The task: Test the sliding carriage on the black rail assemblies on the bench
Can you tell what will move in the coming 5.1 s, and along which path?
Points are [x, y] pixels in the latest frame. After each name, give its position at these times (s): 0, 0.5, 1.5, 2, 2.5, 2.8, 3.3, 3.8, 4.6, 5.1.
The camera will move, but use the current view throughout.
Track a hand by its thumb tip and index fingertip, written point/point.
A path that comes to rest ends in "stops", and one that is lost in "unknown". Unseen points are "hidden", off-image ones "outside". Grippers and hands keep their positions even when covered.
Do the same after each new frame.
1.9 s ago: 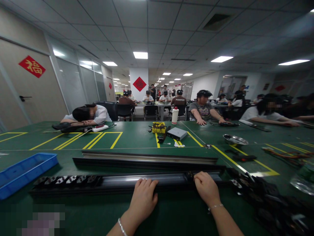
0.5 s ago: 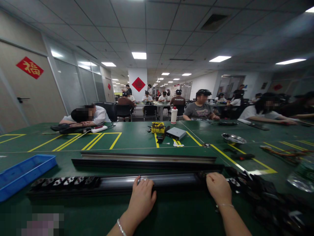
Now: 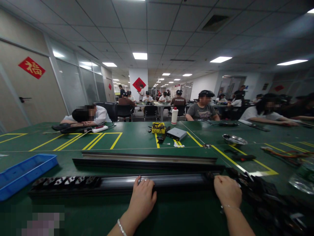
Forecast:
black sliding carriage: [210, 177] [213, 177] [221, 178] [222, 177] [224, 177] [222, 177] [224, 176] [228, 178] [223, 174] hidden
black sliding carriage with metal plate: [97, 181] [97, 181] [97, 181] [97, 181] [97, 181] [97, 181] [97, 181] [97, 181] [97, 181] [86, 182]
left hand: [153, 191]/[155, 189] [152, 191]/[155, 188] [152, 191]/[154, 189] [152, 190]/[154, 189] [153, 188]/[153, 188] [149, 188]/[149, 187] [149, 188]/[148, 186] [149, 188]/[148, 186] [148, 188]/[149, 188] [103, 180]/[99, 173]
right hand: [218, 178]/[214, 179] [221, 179]/[217, 178] [228, 182]/[226, 179] unknown

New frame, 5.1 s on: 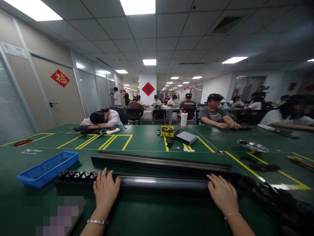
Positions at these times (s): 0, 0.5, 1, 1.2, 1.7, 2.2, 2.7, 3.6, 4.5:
black sliding carriage with metal plate: [106, 177] [110, 176] [111, 177] [111, 177] [112, 177] [113, 177] [115, 177] [116, 177] [126, 178]
left hand: [117, 178]/[114, 171] [115, 178]/[113, 174] [112, 177]/[106, 170] [112, 176]/[104, 169] [113, 178]/[108, 172] [114, 178]/[111, 172] [116, 178]/[114, 172] [116, 178]/[114, 173] [127, 179]/[125, 173]

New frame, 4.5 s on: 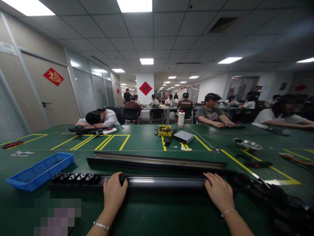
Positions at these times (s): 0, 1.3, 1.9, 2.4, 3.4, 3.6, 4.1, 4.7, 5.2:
black sliding carriage with metal plate: [123, 179] [129, 179] [136, 180] [139, 180] hidden hidden [148, 180] [155, 180] [160, 180]
left hand: [124, 180]/[122, 173] [131, 181]/[125, 171] [138, 184]/[132, 173] [141, 185]/[136, 173] unknown

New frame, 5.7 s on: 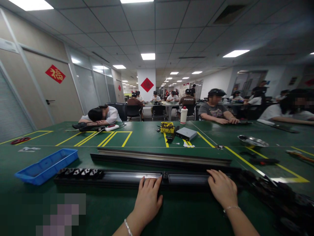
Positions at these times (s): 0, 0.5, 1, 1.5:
black sliding carriage with metal plate: [165, 177] [168, 178] [174, 177] [174, 178]
left hand: [160, 194]/[162, 178] [161, 195]/[165, 179] [167, 195]/[170, 179] [167, 195]/[171, 179]

